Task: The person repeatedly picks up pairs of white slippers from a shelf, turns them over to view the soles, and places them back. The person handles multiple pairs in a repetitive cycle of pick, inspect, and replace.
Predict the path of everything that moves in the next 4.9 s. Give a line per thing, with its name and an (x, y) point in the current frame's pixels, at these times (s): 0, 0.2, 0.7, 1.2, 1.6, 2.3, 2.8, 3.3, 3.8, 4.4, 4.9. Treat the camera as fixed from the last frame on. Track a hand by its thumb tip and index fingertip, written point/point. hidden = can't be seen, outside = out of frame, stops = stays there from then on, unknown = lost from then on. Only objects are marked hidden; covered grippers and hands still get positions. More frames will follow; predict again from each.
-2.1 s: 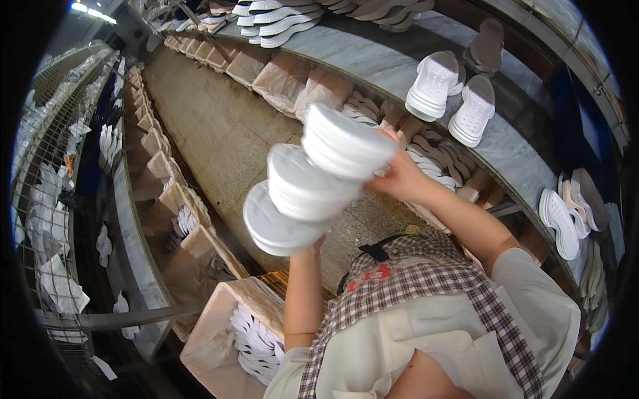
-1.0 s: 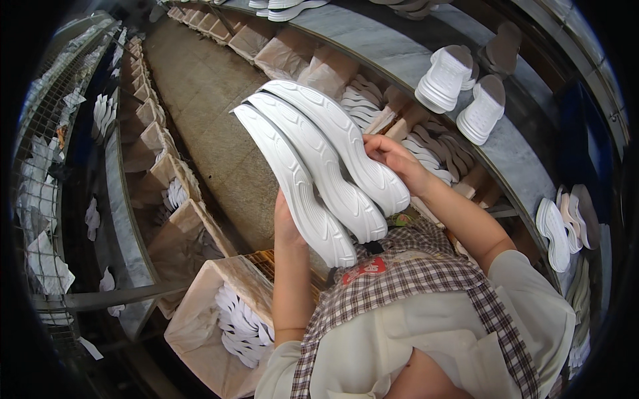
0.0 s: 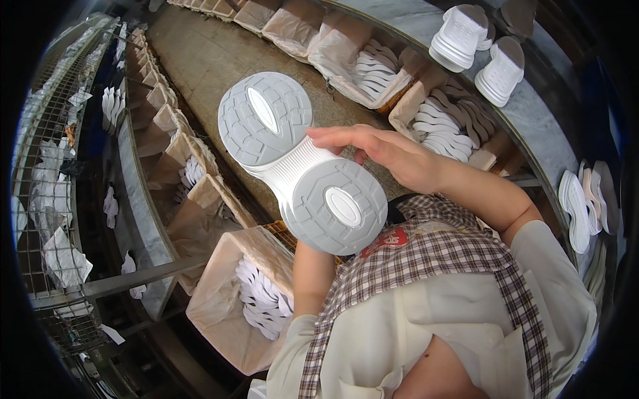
stack of white soles with grey tread: (303, 165) (302, 165) (274, 179) (287, 162) (281, 174) (359, 125) (383, 120) (389, 112) (529, 85) (526, 60) (521, 56)
white sole with grey tread: (520, 14) (520, 14) (520, 14) (520, 14) (520, 14) (520, 14) (520, 14) (520, 14) (520, 14) (520, 14) (506, 25)
left hand: (299, 163)/(329, 136) (293, 164)/(325, 136) (268, 176)/(298, 139) (272, 171)/(305, 137) (271, 167)/(300, 136) (274, 167)/(282, 151) (275, 155)/(283, 145) (335, 120)/(338, 86) (500, 60)/(496, 58) (507, 43)/(502, 51) (431, 62)/(413, 37)
right hand: (373, 142)/(319, 144) (361, 163)/(320, 142) (458, 85)/(391, 76) (382, 244)/(335, 144) (348, 261)/(318, 175) (415, 119)/(368, 119) (426, 108)/(388, 110) (441, 132)/(409, 102) (520, 114)/(508, 92) (526, 91)/(519, 83) (527, 29)/(524, 31)

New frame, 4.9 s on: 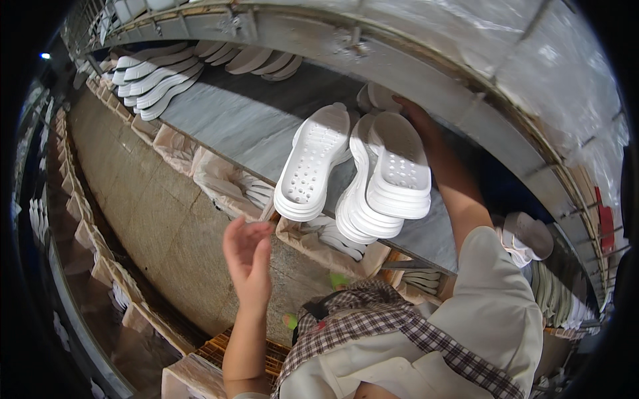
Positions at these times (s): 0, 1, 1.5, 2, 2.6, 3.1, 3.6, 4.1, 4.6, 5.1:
white sole with grey tread: (382, 97) (347, 66) (177, 286) (177, 322) (174, 331) (165, 337) (163, 353) (167, 348) (177, 351) (192, 365)
white sole with grey tread: hidden hidden (190, 255) (208, 323) (204, 334) (178, 310) (169, 319) (187, 287) (197, 275) (217, 322)
white sole with grey tread: hidden hidden (174, 251) (198, 322) (193, 334) (177, 322) (172, 331) (181, 307) (190, 303) (204, 332)
left hand: (266, 241)/(243, 215) (241, 278)/(221, 259) (180, 290)/(178, 266) (189, 309)/(201, 291) (182, 318)/(193, 298) (171, 326)/(179, 300) (172, 356)/(171, 310) (190, 343)/(182, 304) (198, 331)/(190, 306) (193, 335)/(198, 314)
right hand: (407, 93)/(404, 95) (394, 61)/(368, 73) (229, 317)/(220, 257) (177, 313)/(176, 297) (172, 332)/(170, 312) (187, 334)/(177, 296) (212, 353)/(192, 307) (228, 358)/(202, 308) (241, 346)/(211, 298) (238, 309)/(212, 311)

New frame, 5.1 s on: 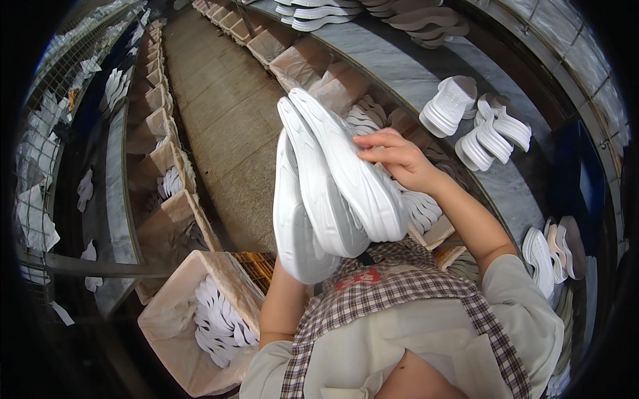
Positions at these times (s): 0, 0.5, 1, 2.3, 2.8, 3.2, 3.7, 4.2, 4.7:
white sole with grey tread: (293, 209) (297, 202) (253, 202) (260, 183) (263, 181) (290, 182) (312, 181) (325, 177) (380, 185)
white sole with grey tread: (354, 170) (345, 167) (286, 194) (461, 89) (462, 99) stops
white sole with grey tread: (321, 185) (318, 180) hidden (291, 179) (296, 177) (322, 153) (477, 74) (476, 80) (474, 82)
left hand: (303, 186)/(315, 173) (297, 180)/(313, 169) (299, 197)/(317, 185) (283, 183)/(313, 150) (284, 176)/(327, 149) (318, 166)/(337, 159) (306, 170)/(335, 162) (323, 173)/(353, 169) (385, 199)/(355, 151)
right hand: (378, 167)/(359, 156) (378, 206)/(356, 174) (357, 211)/(314, 188) (478, 99)/(444, 86) (446, 132)/(427, 124) (356, 227)/(365, 164) (497, 93)/(470, 74) (494, 91)/(468, 80) (485, 115)/(465, 102)

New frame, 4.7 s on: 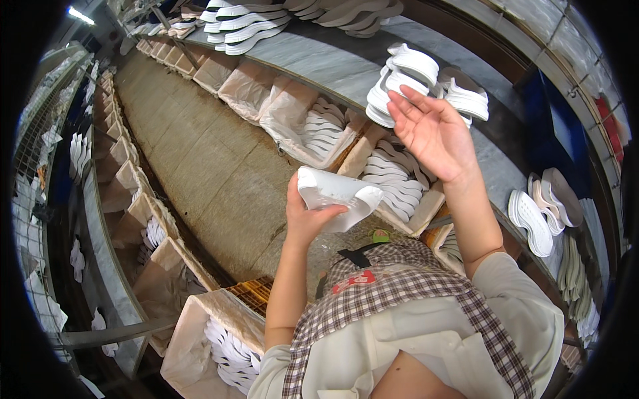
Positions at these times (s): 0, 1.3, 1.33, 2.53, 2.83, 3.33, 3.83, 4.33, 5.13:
white sole with grey tread: (337, 197) (481, 258) (483, 258) (578, 208) (562, 185) (561, 193) (561, 187) (558, 192) (561, 195)
left hand: (346, 209)/(304, 169) (470, 273)/(482, 254) (473, 273)/(486, 254) (520, 300)/(540, 296) (474, 283)/(495, 265) (451, 282)/(468, 263) (478, 252)/(490, 232) (528, 199)/(537, 162) (538, 179)/(534, 153)
right hand: (427, 98)/(402, 90) (486, 270)/(500, 254) (490, 270)/(503, 254) (584, 228)/(582, 222) (573, 206)/(561, 209) (567, 210)/(548, 212) (570, 204)/(550, 207) (562, 223)/(558, 227) (573, 224)/(570, 220)

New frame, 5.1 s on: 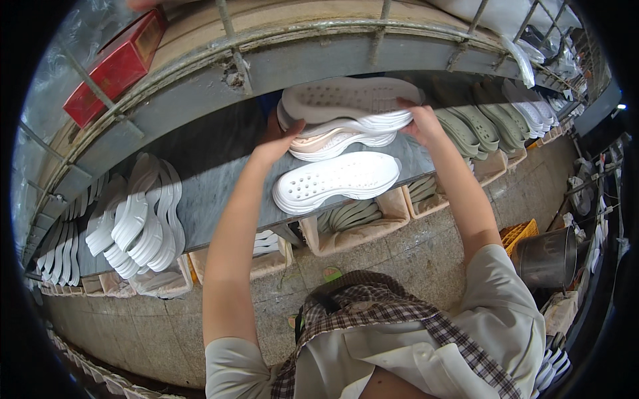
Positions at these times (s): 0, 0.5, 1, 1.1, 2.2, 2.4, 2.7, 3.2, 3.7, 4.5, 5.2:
white sole with grey tread: (349, 101) (372, 102) (414, 82) (417, 82) (348, 109) stops
smooth white clog sole: (334, 123) (357, 126) (336, 100) (309, 105) (278, 177) (325, 185) (372, 168) (341, 143) (236, 146) (287, 134) (364, 173)
pale pink sole: (324, 141) (336, 138) (313, 131) (285, 140) (242, 229) (274, 233) (319, 210) (336, 188) (326, 195) stops
small dark grey strip: hidden hidden hidden hidden hidden hidden hidden (331, 179) (323, 175) (321, 182) (409, 151)
left hand: (305, 125)/(282, 104) (322, 116)/(308, 113) (276, 111)/(267, 106) (249, 125)/(244, 119) (203, 218)/(206, 203) (231, 213)/(233, 196) (278, 183)/(272, 167) (247, 156)/(249, 155) (183, 203)/(192, 200) (198, 190)/(198, 183) (281, 184)/(256, 166)
right hand: (403, 101)/(398, 99) (422, 108)/(418, 107) (457, 94)/(444, 90) (462, 96)/(451, 93) (339, 151)/(338, 143) (362, 178)/(345, 172) (413, 171)/(395, 164) (401, 172)/(395, 164) (340, 187)/(342, 173) (334, 195)/(330, 188) (401, 114)/(404, 112)

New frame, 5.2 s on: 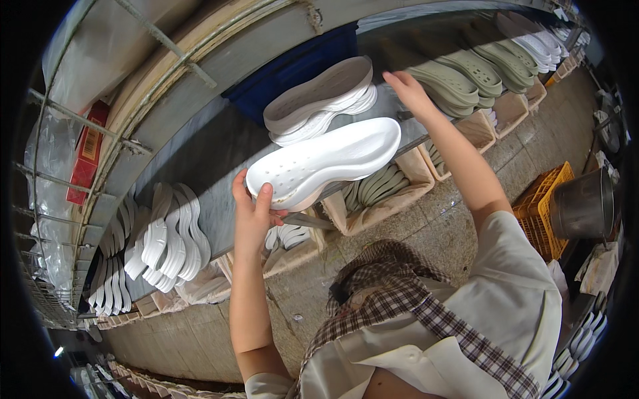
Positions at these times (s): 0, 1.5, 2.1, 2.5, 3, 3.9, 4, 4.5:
white sole with grey tread: (318, 95) (245, 259) (169, 285) (223, 287) (214, 287) (269, 279) (271, 280) hidden
smooth white clog sole: (324, 160) hidden (231, 307) stops
white perforated sole: (326, 117) (271, 295) (275, 224) (269, 206) (240, 261) (306, 271) (310, 271) (261, 264)
left hand: (267, 183)/(248, 171) (234, 300)/(221, 266) (210, 322)/(200, 301) (266, 302)/(250, 287) (287, 296)/(259, 278) (312, 314)/(294, 284) (313, 315)/(296, 284) (264, 294)/(270, 261)
right hand: (383, 79)/(390, 75) (267, 192)/(270, 154) (332, 203)/(331, 182) (354, 242)/(349, 224) (305, 317)/(318, 295) (310, 298)/(297, 265) (311, 299)/(298, 266) (339, 273)/(336, 236)

